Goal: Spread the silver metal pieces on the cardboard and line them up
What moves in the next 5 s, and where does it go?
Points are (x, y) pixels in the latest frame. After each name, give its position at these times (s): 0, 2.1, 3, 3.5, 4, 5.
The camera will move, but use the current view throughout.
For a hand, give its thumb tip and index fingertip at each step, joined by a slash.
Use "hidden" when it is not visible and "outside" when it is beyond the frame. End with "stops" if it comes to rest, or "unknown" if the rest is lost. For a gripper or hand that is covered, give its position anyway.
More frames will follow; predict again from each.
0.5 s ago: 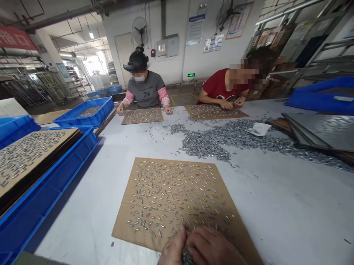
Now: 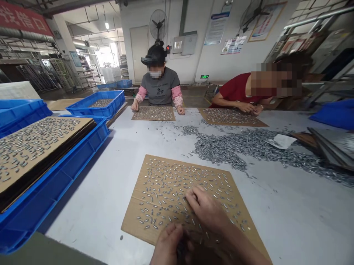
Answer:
handful of silver metal pieces: (181, 250) outside outside outside outside outside
left hand: (182, 222)/(186, 237) (240, 259)/outside (223, 254)/outside (226, 260)/outside outside (194, 254)/outside
right hand: (188, 194)/(190, 205) outside unknown

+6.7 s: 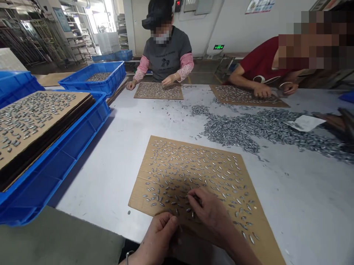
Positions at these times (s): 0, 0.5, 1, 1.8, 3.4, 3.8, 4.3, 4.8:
handful of silver metal pieces: (176, 237) (172, 235) (172, 235) (166, 222) (163, 236) (149, 234) (159, 239) (149, 232)
left hand: (177, 215)/(176, 233) (174, 213)/(173, 230) (178, 220)/(176, 225) (179, 221)/(173, 223) (163, 208)/(171, 224) (147, 208)/(157, 221) (155, 214)/(168, 219) (147, 209)/(157, 223)
right hand: (191, 194)/(190, 199) (186, 195)/(185, 200) (185, 207)/(183, 210) (189, 199)/(187, 205) (171, 201)/(167, 205) (159, 185)/(159, 193) unknown

